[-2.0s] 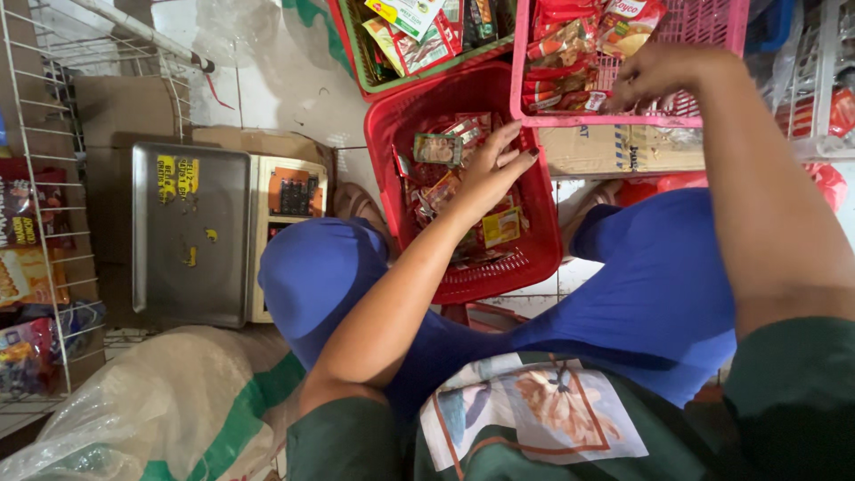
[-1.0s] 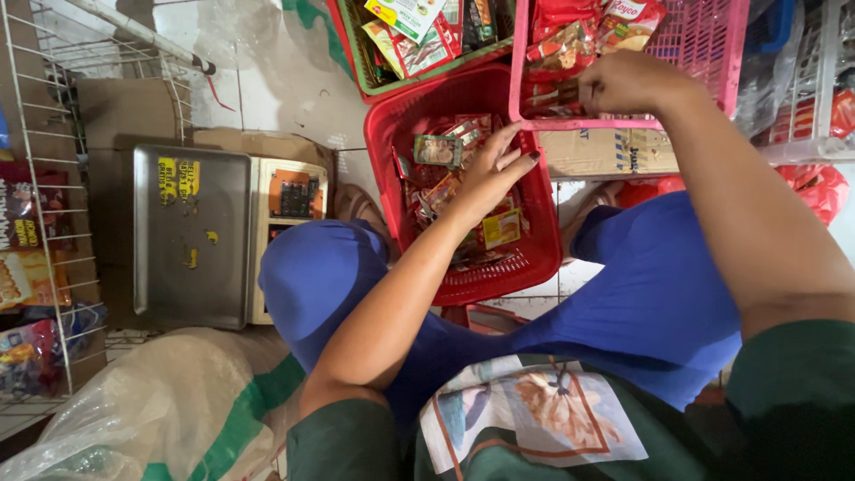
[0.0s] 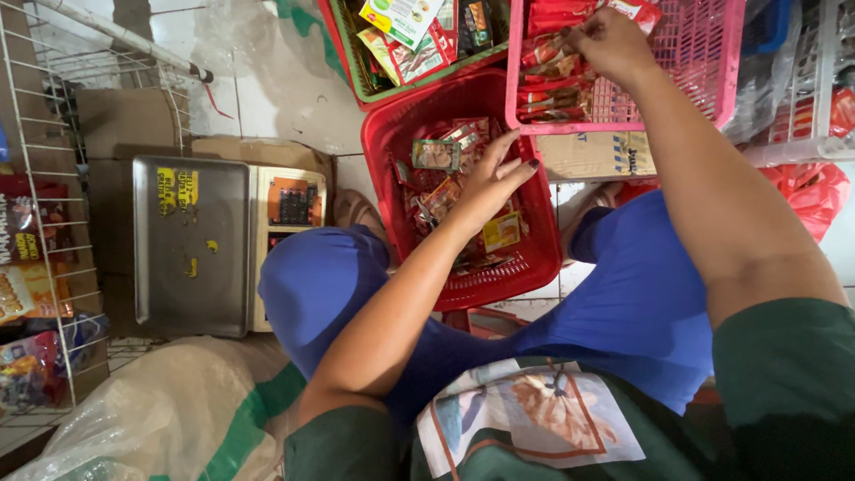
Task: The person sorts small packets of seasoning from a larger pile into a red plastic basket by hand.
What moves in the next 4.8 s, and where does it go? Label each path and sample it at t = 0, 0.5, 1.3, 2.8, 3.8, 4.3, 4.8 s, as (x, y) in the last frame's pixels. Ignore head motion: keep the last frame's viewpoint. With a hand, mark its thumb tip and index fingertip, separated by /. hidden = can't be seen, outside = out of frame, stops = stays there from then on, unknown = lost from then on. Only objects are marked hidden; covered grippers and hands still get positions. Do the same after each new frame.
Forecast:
right hand: (572, 38)/(588, 32) (579, 50)/(584, 38) (547, 127)/(555, 73) (557, 65)/(557, 65) (572, 51)/(581, 42) (575, 54)/(589, 47) (568, 55)/(581, 47)

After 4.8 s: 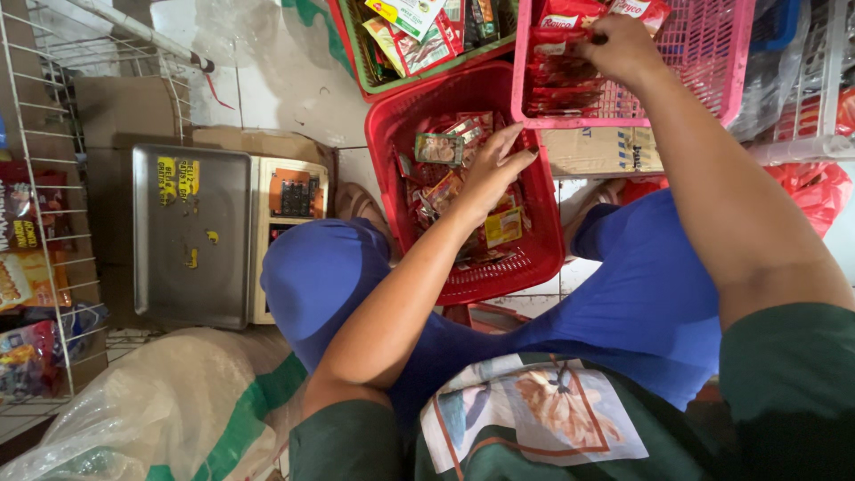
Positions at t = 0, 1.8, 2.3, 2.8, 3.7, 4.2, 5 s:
row of red Royco seasoning packets: (562, 71) hidden hidden hidden hidden (539, 71) (539, 71)
bunch of red and green seasoning packets: hidden hidden hidden hidden (501, 166) (493, 144) (477, 140)
left hand: (531, 154)/(521, 124) (501, 117)/(488, 89) (486, 117)/(482, 103) unknown

